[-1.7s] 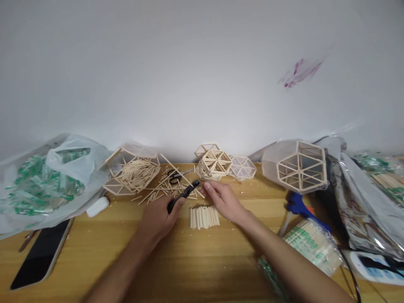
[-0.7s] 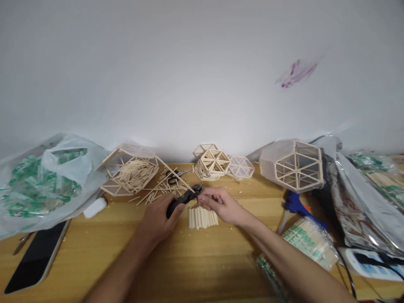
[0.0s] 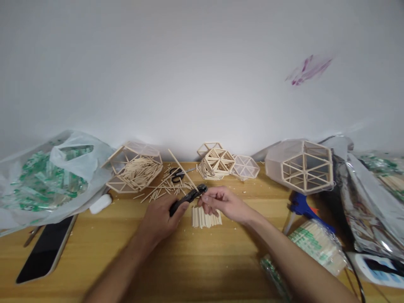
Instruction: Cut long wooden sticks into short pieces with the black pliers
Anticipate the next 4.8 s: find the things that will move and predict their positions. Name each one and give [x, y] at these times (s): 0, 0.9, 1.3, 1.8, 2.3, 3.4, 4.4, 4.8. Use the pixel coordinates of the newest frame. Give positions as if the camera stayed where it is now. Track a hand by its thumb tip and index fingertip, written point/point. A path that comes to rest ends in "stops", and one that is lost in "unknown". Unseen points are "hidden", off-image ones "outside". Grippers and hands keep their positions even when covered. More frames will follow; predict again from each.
black pliers: [188, 198] [176, 184] [165, 183] [151, 178] [155, 179] [148, 178] [133, 178] [131, 177]
long thin wooden stick: [187, 176] [206, 179] [194, 214] [180, 208] [182, 211] [179, 199] [179, 186] [180, 186]
left hand: [185, 202]/[179, 210] [179, 191]/[175, 199] [180, 192]/[180, 192] [169, 184]/[165, 191] [173, 185]/[167, 193] [167, 183]/[165, 187] [159, 181]/[158, 183] [156, 180]/[154, 183]
right hand: [202, 197]/[201, 205] [205, 196]/[206, 198] [202, 233]/[201, 230] [208, 203]/[209, 199] [206, 207]/[209, 205] [210, 191]/[209, 194] [206, 189]/[202, 187] [204, 190]/[201, 189]

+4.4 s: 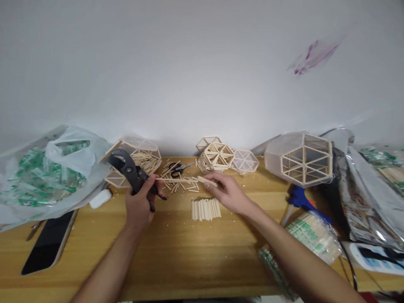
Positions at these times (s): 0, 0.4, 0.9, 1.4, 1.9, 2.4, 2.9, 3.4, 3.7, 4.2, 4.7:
black pliers: [131, 173] [129, 172] [138, 173] [147, 174] [163, 178] [186, 188] [187, 189] [188, 189] [188, 189] [188, 189] [177, 182]
long thin wooden stick: [178, 180] [179, 180] [183, 185] [187, 185] [192, 170] [187, 177] [186, 176] [186, 176] [185, 175] [184, 175] [175, 168]
left hand: [158, 176]/[157, 177] [155, 175]/[153, 177] [162, 176]/[158, 182] [168, 179]/[165, 182] [171, 182]/[169, 177] [185, 195]/[188, 178] [189, 199]/[189, 178] [190, 199]/[190, 180] [191, 200]/[190, 180] [189, 196]/[189, 181] [177, 188]/[176, 189]
right hand: [205, 183]/[201, 181] [204, 184]/[201, 183] [202, 190]/[199, 187] [202, 190]/[202, 187] [204, 182]/[203, 181] [203, 185]/[200, 193] [204, 186]/[209, 199] [204, 185]/[211, 199] [204, 186]/[212, 198] [203, 186]/[209, 199] [208, 184]/[206, 184]

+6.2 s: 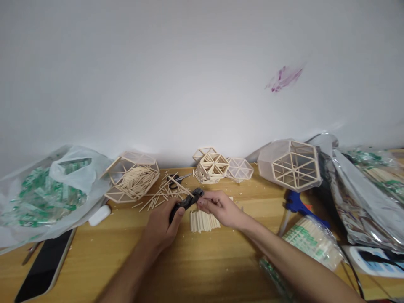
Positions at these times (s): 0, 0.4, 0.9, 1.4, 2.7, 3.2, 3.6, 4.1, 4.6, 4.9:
black pliers: [187, 202] [187, 203] [189, 204] [197, 213] [160, 191] [158, 189] stops
long thin wooden stick: [184, 189] [185, 189] [192, 193] [200, 197] [185, 208] [182, 207] stops
left hand: [182, 208]/[182, 210] [181, 208]/[180, 215] [184, 208]/[178, 216] [192, 215]/[182, 225] [176, 197]/[172, 205] [173, 195]/[170, 204] stops
right hand: [198, 200]/[202, 212] [198, 204]/[203, 212] [203, 202]/[197, 197] [201, 203]/[203, 205] [199, 212]/[201, 210] [204, 208]/[207, 206] [205, 213]/[208, 212] [205, 204]/[210, 208] [211, 208]/[206, 208] [218, 216]/[207, 212]

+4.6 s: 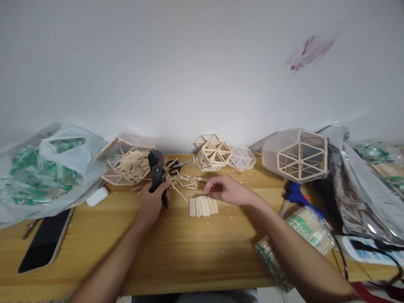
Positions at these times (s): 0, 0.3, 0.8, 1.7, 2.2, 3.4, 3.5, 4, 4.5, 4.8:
black pliers: [157, 173] [157, 173] [157, 173] [149, 171] [141, 171] [164, 176] [160, 175] [176, 181] [184, 187] [185, 186]
long thin wooden stick: [179, 193] [179, 193] [179, 194] [177, 184] [176, 181] [186, 187] [186, 184] [191, 176] stops
flat wooden measuring stick: [203, 179] [203, 179] [203, 179] [205, 180] [196, 186] [195, 190] [196, 186] [198, 179] [203, 183] [203, 184]
left hand: [170, 180]/[167, 189] [170, 180]/[167, 190] [171, 180]/[167, 189] [166, 176]/[167, 178] [162, 175]/[163, 176] [174, 182]/[169, 194] [170, 181]/[170, 182] [177, 187]/[177, 169] [182, 193]/[187, 175] [183, 194]/[187, 173]
right hand: [211, 195]/[205, 195] [217, 203]/[207, 198] [217, 204]/[206, 199] [211, 183]/[208, 183] [199, 189]/[198, 189] [198, 192]/[197, 191] [199, 188]/[198, 187] [201, 183]/[198, 187] [202, 184]/[204, 197] [203, 182]/[208, 197]

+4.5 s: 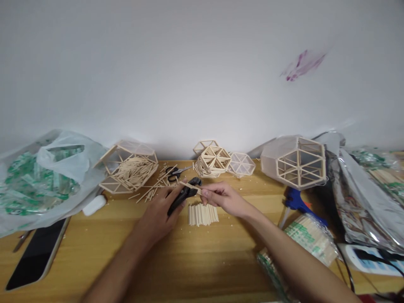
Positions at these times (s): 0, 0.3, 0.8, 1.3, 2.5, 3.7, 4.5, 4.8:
black pliers: [184, 194] [184, 194] [185, 194] [175, 186] [186, 191] [179, 185] stops
long thin wooden stick: [191, 187] [191, 187] [192, 187] [178, 177] [193, 187] [202, 191] [213, 208] hidden
left hand: [182, 202]/[186, 182] [183, 203]/[187, 180] [183, 201]/[187, 182] [177, 193]/[174, 190] [183, 196]/[177, 206] [177, 190]/[175, 200] [176, 189]/[173, 203] [177, 190]/[173, 204]
right hand: [202, 192]/[204, 206] [203, 191]/[208, 205] [202, 190]/[202, 203] [201, 189]/[202, 197] [197, 192]/[198, 198] [202, 199]/[201, 183] [213, 220]/[209, 204] [208, 226]/[203, 205]

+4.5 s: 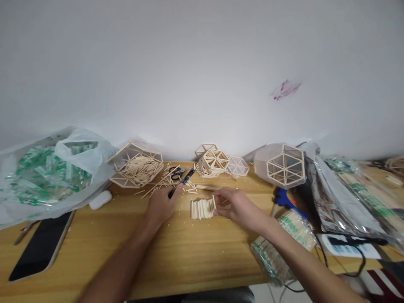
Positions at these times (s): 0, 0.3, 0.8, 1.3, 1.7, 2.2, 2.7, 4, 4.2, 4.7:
black pliers: [182, 182] [184, 182] [184, 181] [185, 183] [185, 183] [183, 181] [181, 180] [175, 192] stops
bunch of short wooden pieces: [202, 209] [202, 209] [201, 207] [201, 205] [201, 201] [202, 200] [209, 192] hidden hidden hidden
right hand: [214, 212]/[211, 199] [210, 217]/[205, 199] [193, 209]/[214, 195] [197, 208]/[205, 204] [208, 206]/[206, 199] [208, 208]/[205, 198] [205, 203]/[204, 193] [136, 163]/[131, 157] [130, 161]/[130, 155] [121, 164]/[129, 156]

